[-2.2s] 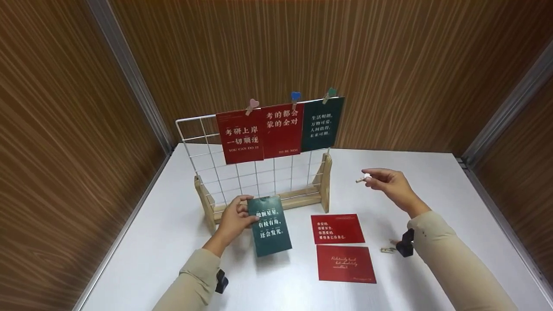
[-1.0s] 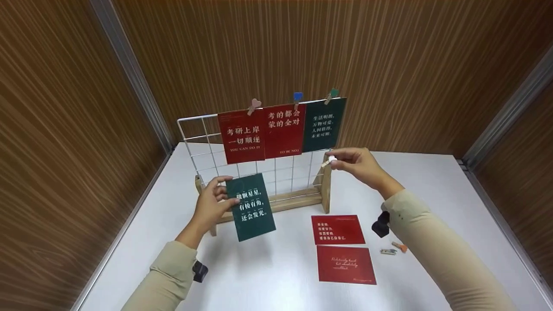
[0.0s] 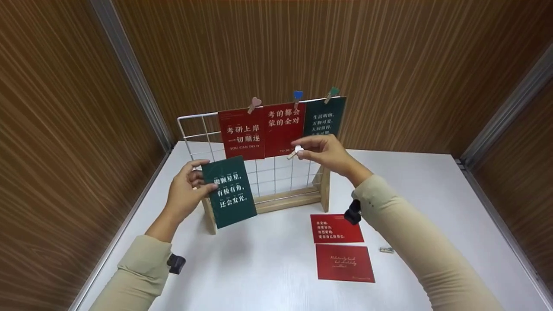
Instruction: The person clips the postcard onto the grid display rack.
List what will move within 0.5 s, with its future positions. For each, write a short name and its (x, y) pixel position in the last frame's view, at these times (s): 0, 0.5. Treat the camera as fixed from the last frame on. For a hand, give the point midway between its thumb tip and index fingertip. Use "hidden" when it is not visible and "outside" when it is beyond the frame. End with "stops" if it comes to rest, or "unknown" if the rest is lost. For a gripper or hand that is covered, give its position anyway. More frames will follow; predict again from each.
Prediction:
green postcard with three lines of Chinese text: (229, 192) (219, 186)
wooden clip with white heart: (296, 152) (279, 147)
left hand: (217, 171) (207, 165)
right hand: (300, 148) (283, 142)

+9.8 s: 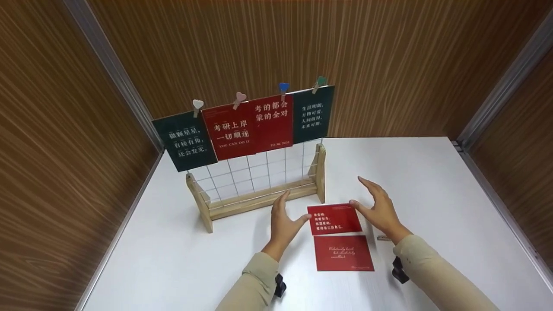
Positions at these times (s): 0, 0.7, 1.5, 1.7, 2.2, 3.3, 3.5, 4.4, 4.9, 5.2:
wooden clip with orange heart: hidden hidden (393, 231) (393, 231) (393, 231) (397, 233) (396, 232) (397, 225) (397, 218) (393, 216)
left hand: (304, 201) (316, 202) (321, 207) (322, 208) (321, 209) stops
right hand: (358, 188) (376, 202) (392, 214) (393, 216) (399, 227) (401, 233) (402, 233) (401, 225) (401, 217) (398, 215)

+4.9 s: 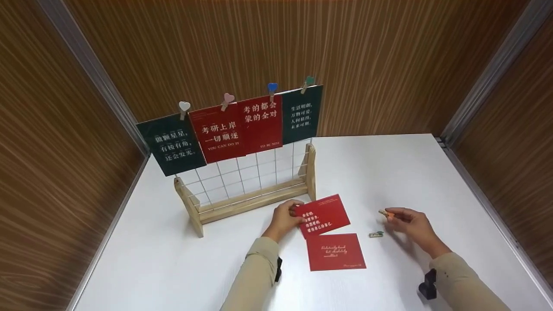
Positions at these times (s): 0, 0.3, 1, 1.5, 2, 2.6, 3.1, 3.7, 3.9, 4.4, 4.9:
red postcard with four lines of Chinese text: (322, 217) (322, 216) (318, 210) (306, 200) (296, 193) (288, 185) (284, 179) (282, 173) (281, 172) stops
wooden clip with orange heart: (386, 214) (383, 213) (373, 202) (361, 192) (349, 181) (332, 168) (318, 158) (306, 152) (304, 152) (301, 150) (298, 151)
left hand: (309, 210) (309, 210) (304, 201) (293, 193) (281, 185) (273, 177) (269, 171) (266, 167) (264, 166) stops
right hand: (390, 213) (387, 211) (380, 200) (369, 189) (357, 177) (340, 164) (326, 155) (314, 148) (312, 147) (309, 145) (306, 146)

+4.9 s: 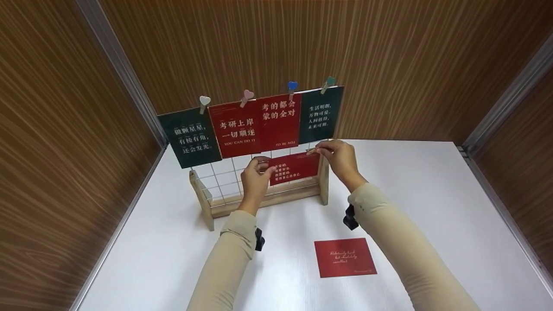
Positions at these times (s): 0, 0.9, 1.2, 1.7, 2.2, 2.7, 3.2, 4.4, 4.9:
left hand: (278, 161) (278, 162) (278, 164) (278, 168) (279, 176) (282, 186) (290, 195) (319, 218) (327, 234)
right hand: (321, 147) (320, 147) (322, 147) (330, 149) (337, 157) (342, 167) (352, 178) (374, 200) (380, 213)

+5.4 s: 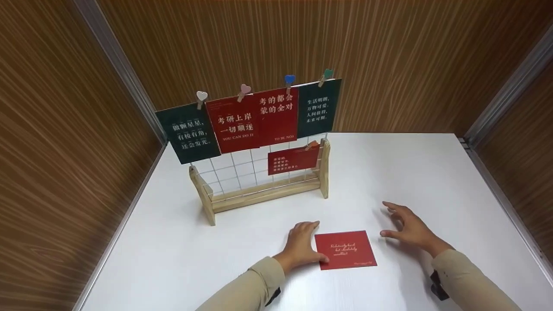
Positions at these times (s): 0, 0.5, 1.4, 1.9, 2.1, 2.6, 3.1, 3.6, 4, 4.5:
red postcard with cursive English text: (346, 250) (346, 250) (346, 250) (346, 250) (345, 249) (343, 245) (340, 242) (332, 233) (319, 226) (303, 221)
wooden clip with green heart: hidden (388, 234) (388, 233) (388, 232) (389, 230) (386, 224) (384, 220) (378, 220) (370, 217) (358, 213)
left hand: (329, 237) (328, 239) (329, 239) (330, 239) (330, 238) (326, 234) (325, 233) (317, 226) (304, 220) (288, 215)
right hand: (386, 216) (390, 227) (392, 233) (393, 232) (393, 229) (391, 223) (386, 220) (381, 216) (374, 213) (362, 211)

